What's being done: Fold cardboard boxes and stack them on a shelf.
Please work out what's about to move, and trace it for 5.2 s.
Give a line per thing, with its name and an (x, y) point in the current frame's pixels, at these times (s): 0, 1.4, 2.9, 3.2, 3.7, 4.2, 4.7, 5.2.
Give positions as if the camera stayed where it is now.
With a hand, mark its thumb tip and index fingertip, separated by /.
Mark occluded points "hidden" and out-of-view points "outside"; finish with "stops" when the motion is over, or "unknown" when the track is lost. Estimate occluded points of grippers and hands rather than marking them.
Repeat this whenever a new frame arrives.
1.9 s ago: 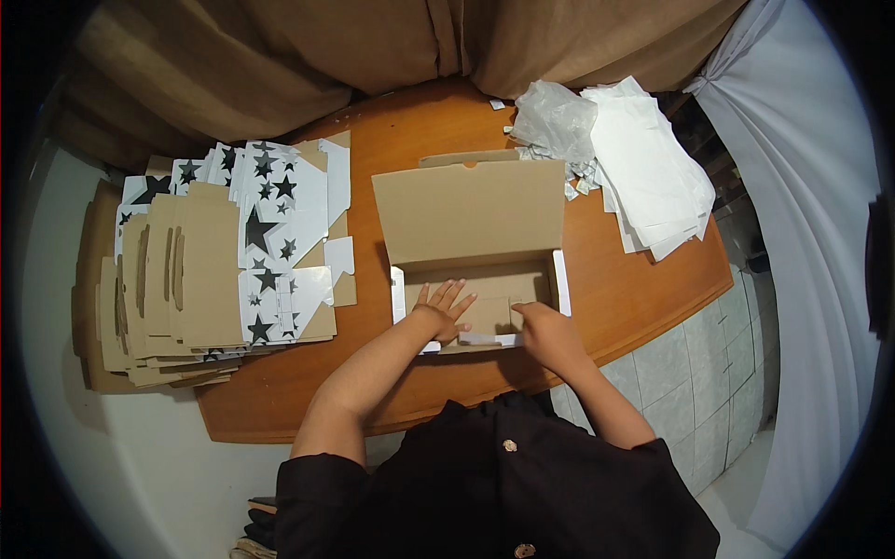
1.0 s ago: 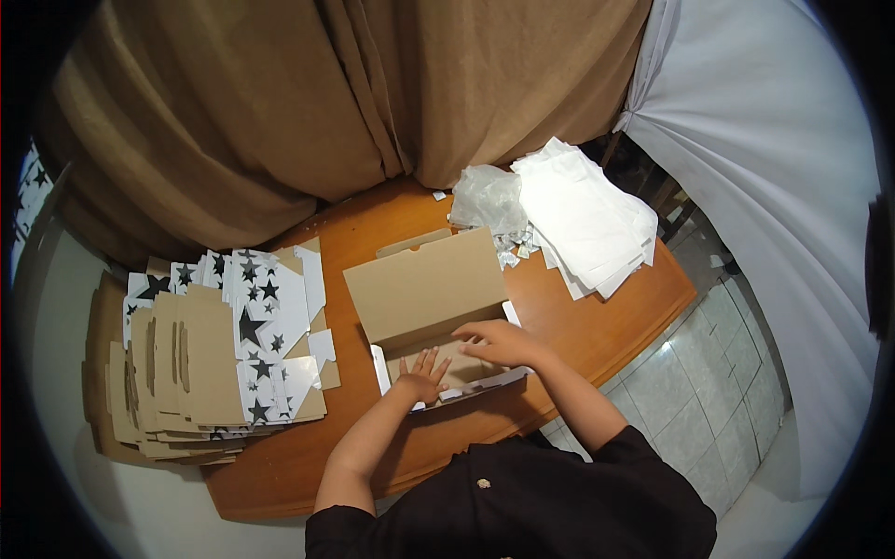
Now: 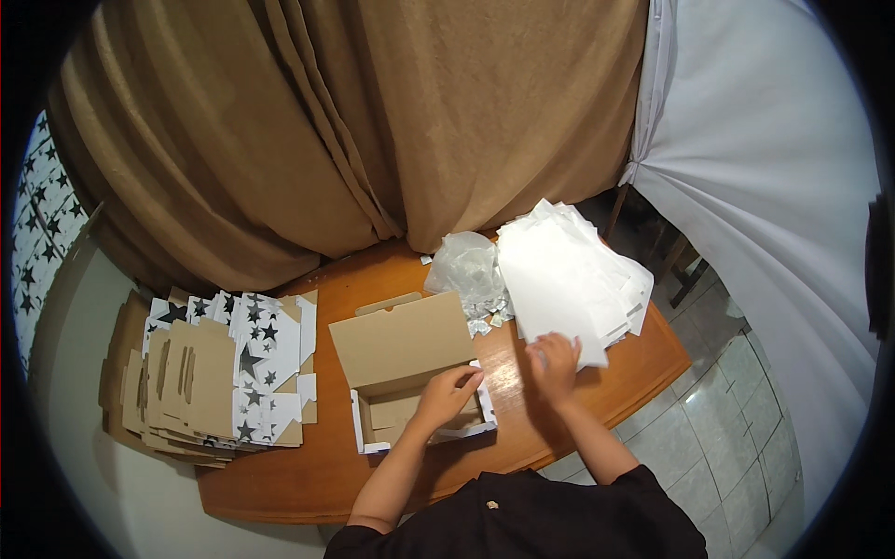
white tissue paper sheet: (554, 291) (418, 402) (418, 403) stops
small silica gel packet: hidden hidden (494, 336) (458, 377) (429, 397) (419, 434) (414, 397) (420, 395)
left hand: (481, 379)/(477, 369) (423, 423)/(434, 407) (414, 414)/(428, 414) (400, 421)/(398, 416) (405, 403)/(400, 398) (399, 444)/(400, 439) (405, 435)/(405, 430) (413, 410)/(407, 402)
right hand: (532, 352)/(535, 350) (475, 427)/(484, 394) (511, 341)/(512, 337) (478, 376)/(477, 376) (444, 399)/(445, 396) (424, 429)/(427, 429) (419, 388)/(424, 398) (434, 387)/(442, 392)

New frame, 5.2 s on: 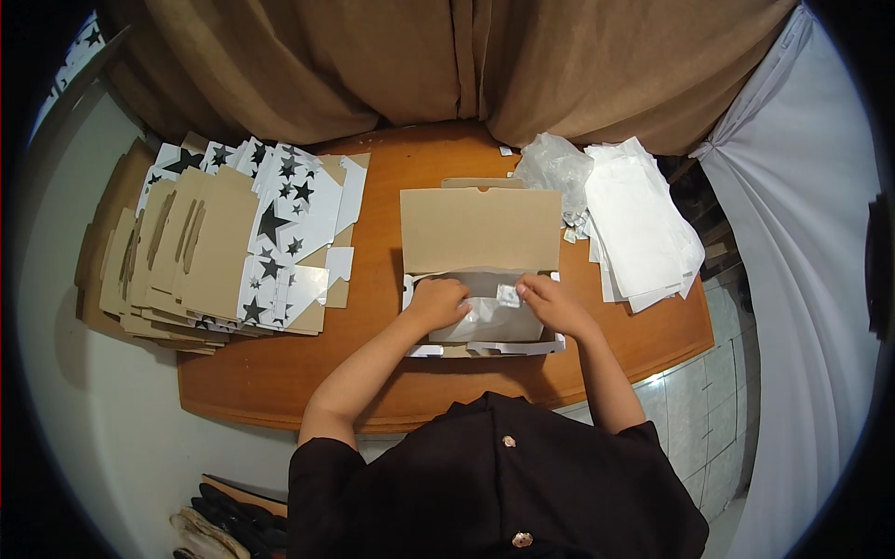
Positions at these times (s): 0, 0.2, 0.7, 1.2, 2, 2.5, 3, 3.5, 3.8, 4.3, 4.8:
star-patterned cardboard box: (481, 279) (481, 279) (481, 279) (481, 279) (481, 279) (481, 279) (481, 279) (481, 279) (483, 282) (484, 310) (482, 308)
small silica gel packet: (508, 295) (504, 289) (496, 289) (489, 290) (493, 301) (489, 311) (491, 309) (482, 302) (482, 302) hidden hidden
left hand: (470, 310)/(462, 300) (467, 316)/(461, 306) (461, 326)/(457, 315) (464, 306)/(472, 293) (456, 328)/(457, 328) (461, 325)/(462, 301) (461, 327)/(459, 298) (445, 346)/(437, 310) (442, 367)/(438, 356) (434, 357)/(435, 354) (432, 355)/(431, 355)
right hand: (519, 289)/(521, 297) (515, 286)/(516, 288) (493, 313)/(493, 319) (505, 293)/(504, 288) (508, 304)/(508, 301) (504, 311)/(505, 305) (496, 319)/(500, 301) (530, 273)/(530, 247) (569, 236)/(566, 232) (528, 334)/(581, 300) (524, 350)/(539, 332)

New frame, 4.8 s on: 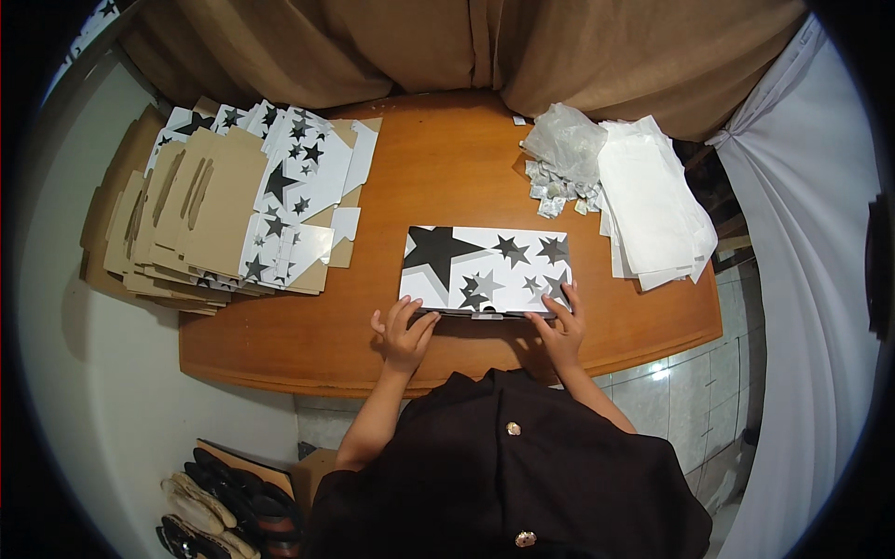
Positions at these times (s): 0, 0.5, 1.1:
left hand: (433, 320)/(432, 319) (437, 314)/(429, 302) (454, 306)/(443, 288)

